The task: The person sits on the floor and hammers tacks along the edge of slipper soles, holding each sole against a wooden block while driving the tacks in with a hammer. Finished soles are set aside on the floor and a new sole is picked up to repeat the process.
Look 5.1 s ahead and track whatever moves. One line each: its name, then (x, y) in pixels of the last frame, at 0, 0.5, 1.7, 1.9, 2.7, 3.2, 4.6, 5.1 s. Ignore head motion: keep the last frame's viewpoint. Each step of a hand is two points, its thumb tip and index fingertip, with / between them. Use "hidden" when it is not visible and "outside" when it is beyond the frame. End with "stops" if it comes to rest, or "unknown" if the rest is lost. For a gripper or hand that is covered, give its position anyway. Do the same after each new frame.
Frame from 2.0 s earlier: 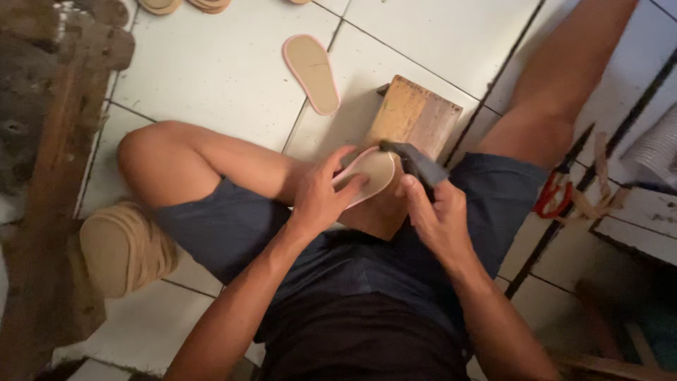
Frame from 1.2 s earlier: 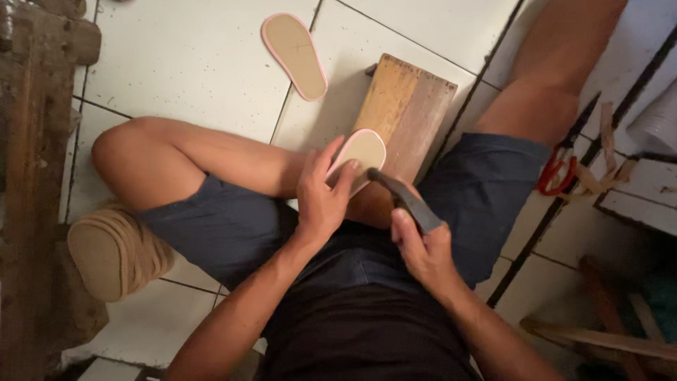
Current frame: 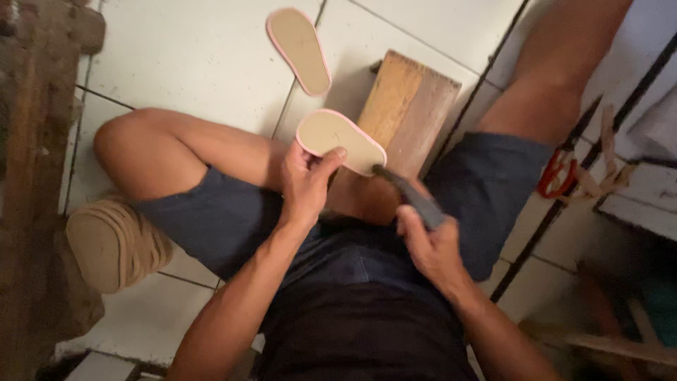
dark-handled hammer: (413, 196) (406, 167) (430, 87) (427, 83) (502, 87) (482, 86) (430, 116) (430, 111)
pink-edged tan slipper sole: (341, 141) (354, 104) outside outside outside outside outside outside
pink-edged tan slipper sole: (94, 252) (94, 252) (50, 174) (76, 172) (344, 48) (353, 76) (338, 101) (338, 101)
left hand: (340, 150)/(330, 128) (352, 103)/(339, 88) (120, 130)/(52, 105) (116, 180)/(27, 162) (355, 102)/(331, 33) (352, 89)/(341, 44) (280, 71)/(290, 19) (276, 46)/(273, 2)
right hand: (405, 207)/(409, 176) (401, 184)/(402, 155) (406, 103)/(402, 76) (400, 99)/(396, 69) (463, 95)/(452, 82) (421, 107)/(419, 87) (397, 136)/(411, 132) (393, 132)/(411, 127)

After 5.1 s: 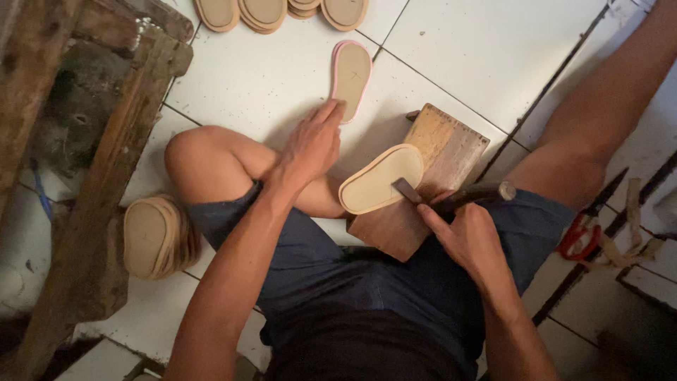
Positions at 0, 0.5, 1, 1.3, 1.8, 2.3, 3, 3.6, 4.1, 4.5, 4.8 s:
dark-handled hammer: (453, 199) (454, 187) (381, 117) (421, 168) (423, 183) (430, 164) (441, 182) (439, 175) (439, 188) (441, 189) (443, 178)
pink-edged tan slipper sole: (351, 80) (358, 93) stops
pink-edged tan slipper sole: (381, 180) (386, 179) (395, 185) (387, 193) (398, 193) (402, 197) (407, 210) (410, 219) (407, 226) (400, 229) (396, 228)
left hand: (338, 131)/(342, 102) (376, 185)/(388, 153) (384, 175)/(386, 161) (387, 176)/(379, 171) (382, 189)/(375, 179) (386, 188)/(380, 176) (391, 188)/(386, 179) (397, 188)/(392, 185) (397, 191)/(392, 181) (397, 193)/(393, 179) (400, 194)/(393, 188)
right hand: (421, 211)/(436, 207) (429, 201)/(443, 198) (404, 152)/(424, 152) (414, 182)/(438, 182) (412, 193)/(435, 186) (419, 182)/(442, 183) (424, 200)/(442, 192) (422, 196)/(443, 195) (426, 201)/(444, 194) (427, 205)/(447, 205) (426, 200)/(449, 204)

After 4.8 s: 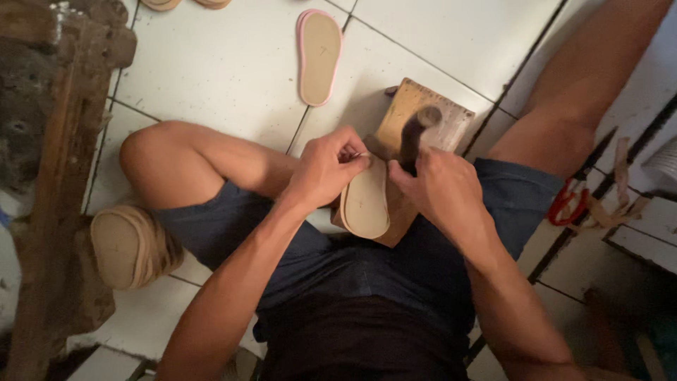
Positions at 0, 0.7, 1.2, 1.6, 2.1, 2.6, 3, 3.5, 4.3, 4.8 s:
dark-handled hammer: (411, 138) (413, 131) (414, 138) (411, 136) (408, 153) (409, 151) (408, 158) (410, 140) stops
pink-edged tan slipper sole: (366, 197) (353, 194) (351, 192) (355, 188) (357, 187) (360, 187) (363, 186) (365, 181) (374, 178) (377, 177)
right hand: (395, 164)/(421, 166) (396, 161)/(429, 169) (395, 162)/(424, 166) (396, 162)/(414, 157) (399, 168)/(427, 168) (399, 170)/(419, 166) (398, 173)/(426, 173) (398, 155)/(423, 157) (400, 159)/(420, 152) (391, 161)/(418, 163)

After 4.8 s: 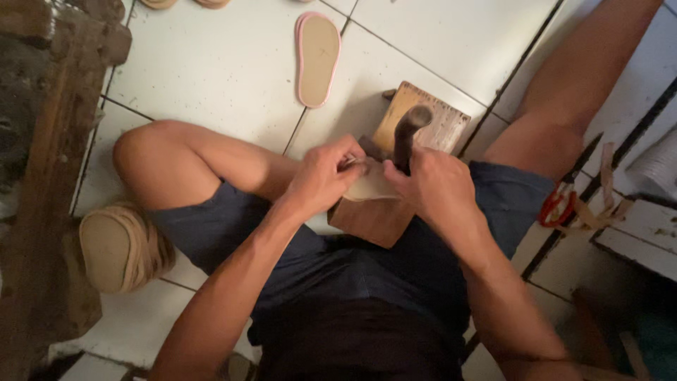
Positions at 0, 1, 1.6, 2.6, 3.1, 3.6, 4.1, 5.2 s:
dark-handled hammer: (403, 140) (405, 165) (402, 145) (412, 160) (411, 149) (408, 141) (401, 151) (410, 195)
pink-edged tan slipper sole: (370, 181) (377, 197) (376, 202) (360, 206) (356, 203) (354, 197) (357, 194) (369, 191)
left hand: (364, 168)/(357, 160) (363, 172)/(354, 157) (364, 174)/(355, 167) (365, 173)/(359, 164) (363, 176)/(360, 167) (366, 175)/(360, 169) (369, 177)/(362, 171) (364, 187)/(353, 170)
right hand: (385, 166)/(412, 167) (393, 180)/(419, 179) (389, 174)/(412, 172) (395, 182)/(418, 182) (395, 173)/(419, 169) (392, 172)/(420, 177) (390, 174)/(413, 173) (399, 207)/(409, 198)

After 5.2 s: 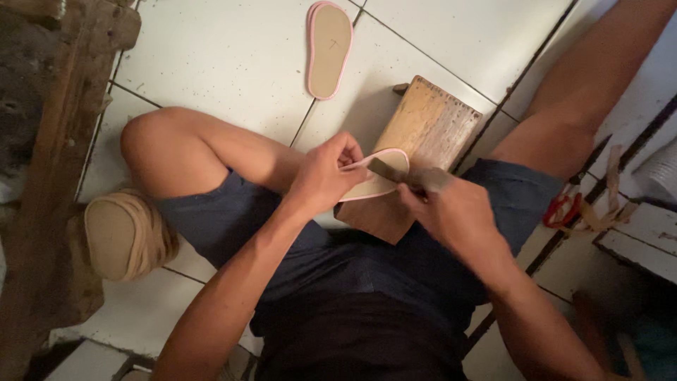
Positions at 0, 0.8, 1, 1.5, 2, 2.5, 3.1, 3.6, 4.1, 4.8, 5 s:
dark-handled hammer: (415, 180) (431, 167) (430, 167) (407, 223) (434, 188) (419, 211) (418, 171) (434, 190) (423, 181) (424, 157) (437, 156)
pink-edged tan slipper sole: (372, 176) (373, 175) (376, 174) (376, 171) (357, 147) (358, 149) (368, 134) (344, 64) (323, 33) stops
tan slipper sole: (110, 239) (110, 239) (110, 239) (110, 239) (110, 239) (110, 239) (110, 239) (110, 239) (110, 239) (113, 222) (113, 220)
left hand: (368, 171)/(357, 153) (362, 175)/(362, 150) (365, 174)/(364, 152) (365, 175)/(359, 153) (361, 163)/(357, 140) (363, 163)/(357, 144) (364, 144)/(354, 133) (342, 70)/(327, 42) (364, 84)/(324, 32) (141, 228)/(79, 208) (143, 230)/(69, 217)
right hand: (404, 192)/(413, 184) (417, 186)/(418, 159) (421, 183)/(427, 155) (399, 235)/(409, 199) (421, 202)/(424, 170) (407, 223)/(413, 192) (409, 187)/(410, 159) (424, 202)/(424, 177) (441, 176)/(407, 169) (399, 168)/(401, 145) (404, 164)/(404, 144)

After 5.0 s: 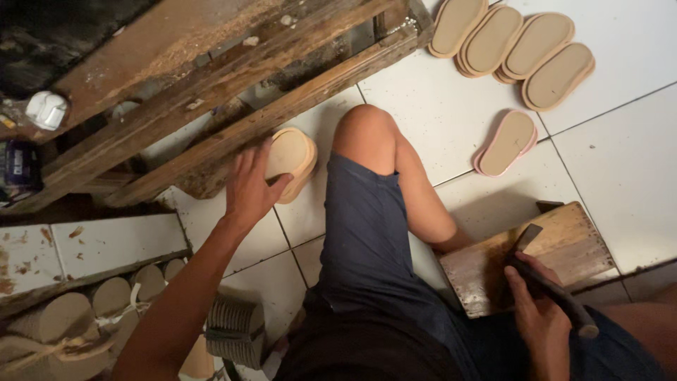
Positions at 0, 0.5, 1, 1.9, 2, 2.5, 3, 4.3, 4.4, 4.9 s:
dark-handled hammer: (545, 284) (551, 296) (580, 313) (523, 245) (525, 252) (547, 273) (566, 183) (529, 259) (531, 265) (540, 257)
tan slipper sole: (287, 160) (437, 212) (521, 236) (521, 232) (521, 231) (513, 237) (512, 247) (504, 259) (505, 261) (493, 267)
left hand: (289, 179)/(265, 141) (432, 206)/(440, 192) (511, 245)/(520, 198) (526, 244)/(535, 214) (525, 246)/(539, 216) (519, 239)/(536, 216) (507, 237)/(507, 227) (496, 241)/(489, 233) (495, 245)/(494, 229) (490, 247)/(488, 236)
right hand: (510, 271)/(518, 256) (521, 281)/(528, 268) (568, 291)/(562, 281) (513, 231)/(526, 223) (516, 238)/(528, 230) (523, 272)/(544, 287) (546, 220)/(564, 231) (517, 263)/(537, 276) (517, 268)/(537, 282) (518, 266)/(534, 286)

